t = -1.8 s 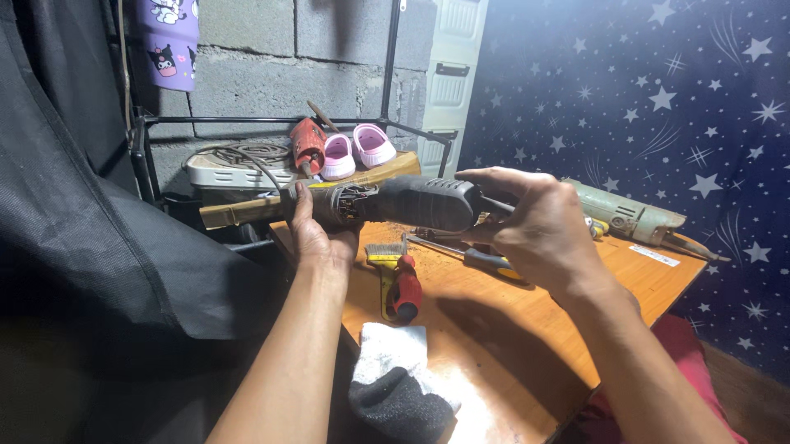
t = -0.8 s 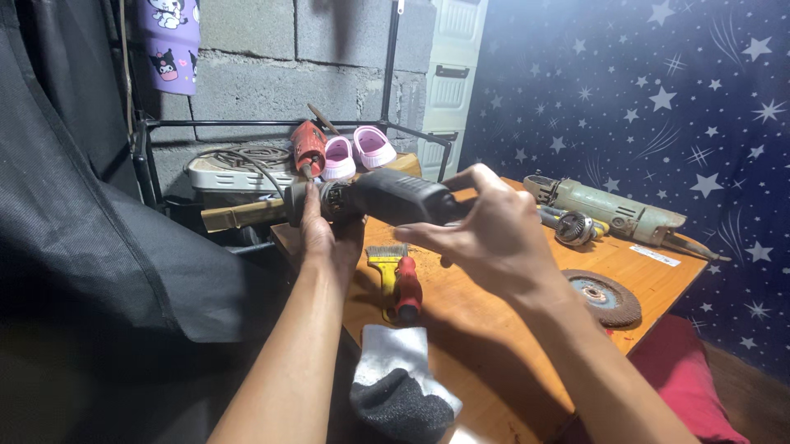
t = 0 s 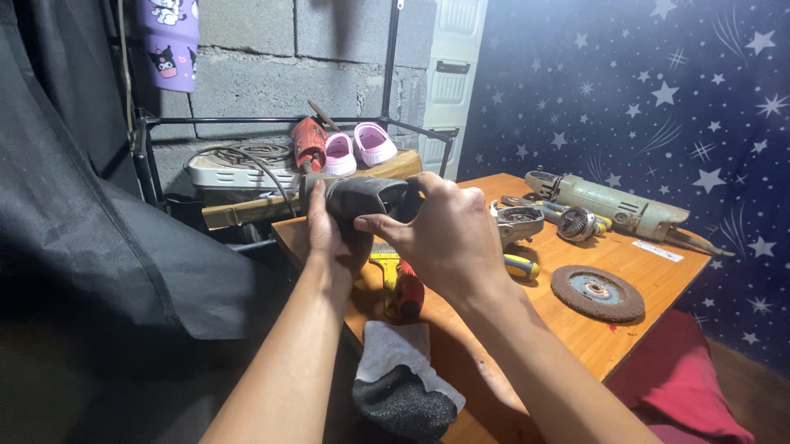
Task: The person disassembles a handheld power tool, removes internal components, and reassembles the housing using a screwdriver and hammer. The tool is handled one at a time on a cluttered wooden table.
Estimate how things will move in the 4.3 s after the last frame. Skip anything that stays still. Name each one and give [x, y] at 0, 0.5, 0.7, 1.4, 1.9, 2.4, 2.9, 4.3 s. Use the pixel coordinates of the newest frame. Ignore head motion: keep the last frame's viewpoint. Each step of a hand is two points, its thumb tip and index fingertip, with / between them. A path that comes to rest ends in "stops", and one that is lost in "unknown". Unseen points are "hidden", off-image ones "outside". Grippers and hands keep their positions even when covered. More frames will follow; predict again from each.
grey angle grinder motor housing with yellow label: [315, 194] [321, 187] [320, 183] [329, 170] [356, 173] [357, 192] [366, 175] [346, 155]
black plastic grinder rear cover: [370, 201] [367, 200] [375, 211] [377, 211] [403, 214] [401, 228] [412, 220] [401, 215]
left hand: [317, 175]/[351, 172] [320, 175]/[357, 172] [320, 173]/[356, 175] [329, 169]/[367, 167] [366, 152]/[373, 154] [358, 166]/[378, 181] [374, 154]/[374, 159] [318, 149]/[352, 132]
right hand: [358, 225]/[406, 194] [347, 221]/[405, 203] [368, 241]/[406, 222] [365, 245]/[412, 214] [395, 246]/[424, 201] [383, 248]/[424, 221] [390, 249]/[422, 218] [383, 245]/[408, 241]

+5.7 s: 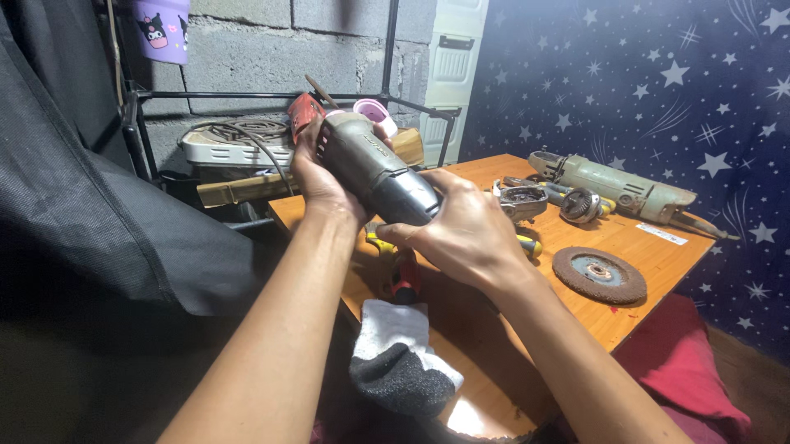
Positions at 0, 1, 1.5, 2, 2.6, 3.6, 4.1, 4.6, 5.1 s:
grey angle grinder motor housing with yellow label: [354, 150] [351, 147] [349, 150] [362, 138] [383, 123] [368, 135] [370, 112] [370, 117] [372, 132]
black plastic grinder rear cover: [407, 200] [415, 194] [413, 197] [418, 209] [414, 188] [409, 189] [409, 209] [411, 215] [419, 216]
left hand: [310, 119]/[359, 118] [311, 128]/[350, 113] [311, 133]/[344, 115] [323, 105]/[365, 112] [385, 81]/[390, 96] [367, 104]/[376, 109] [369, 73]/[398, 84] [367, 89]/[396, 99] [373, 106]/[395, 118]
right hand: [388, 240]/[418, 189] [386, 222]/[419, 216] [385, 228]/[417, 210] [401, 178]/[401, 213] [392, 220]/[412, 207] [388, 221]/[419, 201] [395, 176]/[395, 203] [398, 179]/[399, 211] [400, 176]/[400, 217]

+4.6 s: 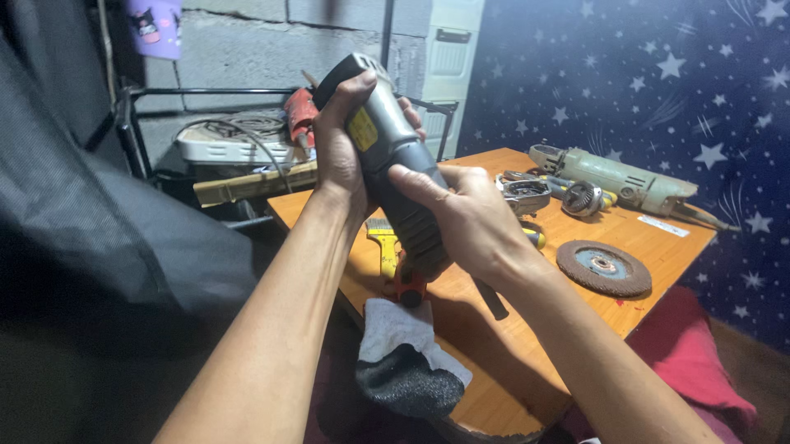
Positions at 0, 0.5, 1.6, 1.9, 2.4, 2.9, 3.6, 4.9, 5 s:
grey angle grinder motor housing with yellow label: [370, 111] [373, 126] [400, 115] [396, 143] [393, 143] [360, 165] [366, 175] [351, 183] [339, 170]
black plastic grinder rear cover: [413, 210] [422, 210] [420, 185] [416, 200] [417, 202] [387, 206] [403, 212] [400, 221] [391, 214]
left hand: [367, 82]/[396, 92] [373, 99]/[396, 111] [400, 81]/[420, 86] [398, 115]/[413, 119] [391, 117]/[410, 132] [339, 130]/[367, 141] [357, 137]/[370, 149] [332, 154]/[379, 171] [330, 141]/[363, 157]
right hand: [401, 172]/[401, 206] [402, 170]/[403, 211] [398, 223]/[441, 203] [403, 231]/[436, 241] [390, 226]/[420, 238] [394, 156]/[427, 168] [425, 134]/[421, 141] [431, 122]/[419, 146] [417, 127]/[416, 156]

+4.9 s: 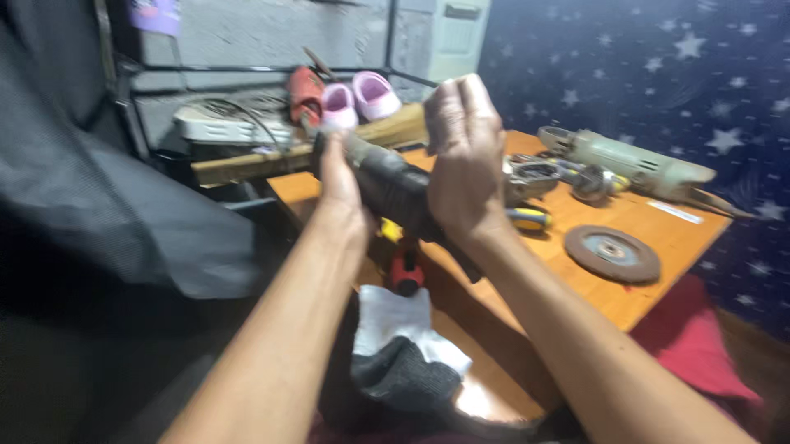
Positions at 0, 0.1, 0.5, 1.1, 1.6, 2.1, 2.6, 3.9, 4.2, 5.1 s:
grey angle grinder motor housing with yellow label: [354, 157] [343, 143] [335, 131] [349, 121] [353, 124] [358, 124] [319, 131] [323, 146] [322, 155] [329, 154]
black plastic grinder rear cover: [404, 197] [395, 189] [388, 174] [403, 181] [395, 173] [397, 173] [383, 171] [353, 130] [349, 142] [357, 144]
yellow and black handled screwdriver: [523, 218] [523, 218] [523, 218] [523, 218] [523, 218] [523, 218] hidden [489, 195] [487, 183] [492, 204]
left hand: [336, 126]/[384, 145] [333, 112]/[367, 130] [332, 92]/[348, 105] [336, 78]/[350, 86] [352, 85]/[356, 92] [363, 95]/[376, 103] [311, 94]/[326, 99] [307, 131]/[337, 106] [319, 125]/[341, 107] [322, 133]/[347, 117]
right hand: [442, 88]/[428, 116] [427, 94]/[424, 127] [373, 214]/[406, 166] [387, 178]/[384, 197] [380, 213]/[402, 178] [380, 206]/[410, 181] [455, 152]/[423, 186] [500, 198]/[508, 206] [490, 192]/[493, 188] [493, 183]/[486, 196]

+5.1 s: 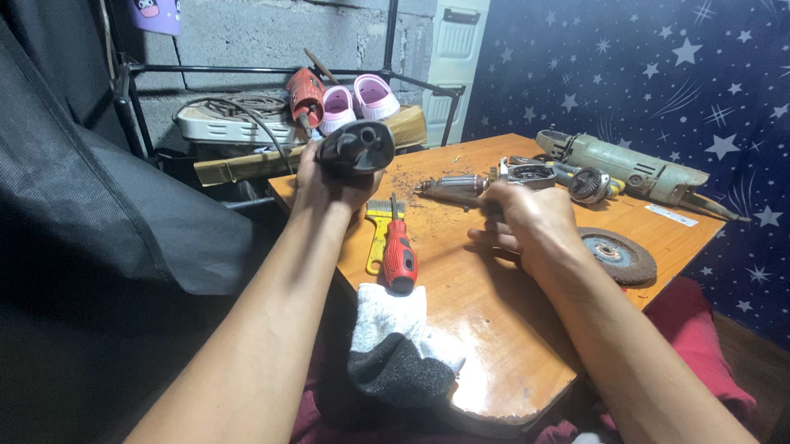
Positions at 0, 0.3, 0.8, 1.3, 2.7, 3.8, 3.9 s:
grey angle grinder motor housing with yellow label: [331, 158] [337, 147] [334, 137] [329, 136] [330, 139] [325, 105] [324, 108]
black plastic grinder rear cover: [359, 148] [366, 125] [370, 126] [363, 125] [365, 130] [395, 140] [399, 139]
yellow and black handled screwdriver: [492, 207] [482, 173] [431, 110] [413, 93] [392, 112] [465, 111] [472, 117]
left hand: [325, 137]/[349, 121] [336, 116]/[357, 91] [325, 114]/[365, 100] [304, 116]/[356, 107] [317, 112]/[357, 110] [326, 106]/[375, 101] [330, 94]/[363, 92]
right hand: [494, 186]/[487, 200] [496, 151]/[497, 161] [437, 143]/[434, 153] [421, 142]/[417, 161] [408, 168]/[412, 189] [458, 141]/[438, 160] [466, 150]/[442, 171]

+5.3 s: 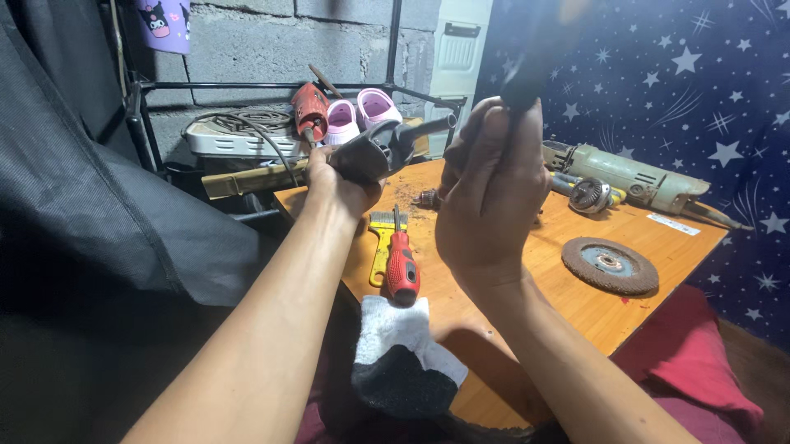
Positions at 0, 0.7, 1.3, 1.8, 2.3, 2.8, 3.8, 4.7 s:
grey angle grinder motor housing with yellow label: [336, 158] [342, 168] [338, 164] [340, 159] [337, 149] [335, 155] [302, 133] [327, 160]
yellow and black handled screwdriver: [528, 76] [414, 141] [406, 144] [412, 142] [413, 137] [409, 143] [451, 132] [433, 87]
left hand: [333, 145]/[353, 140] [332, 135]/[353, 134] [336, 142]/[360, 134] [325, 138]/[353, 134] [332, 130]/[352, 134] [325, 138]/[349, 139] [313, 101]/[340, 112] [325, 134]/[353, 131]
right hand: [495, 143]/[472, 153] [430, 175]/[432, 196] [415, 186]/[418, 199] [434, 181]/[436, 195] [440, 175]/[445, 181] [430, 175]/[434, 207] [450, 169]/[436, 195] [432, 155]/[423, 181]

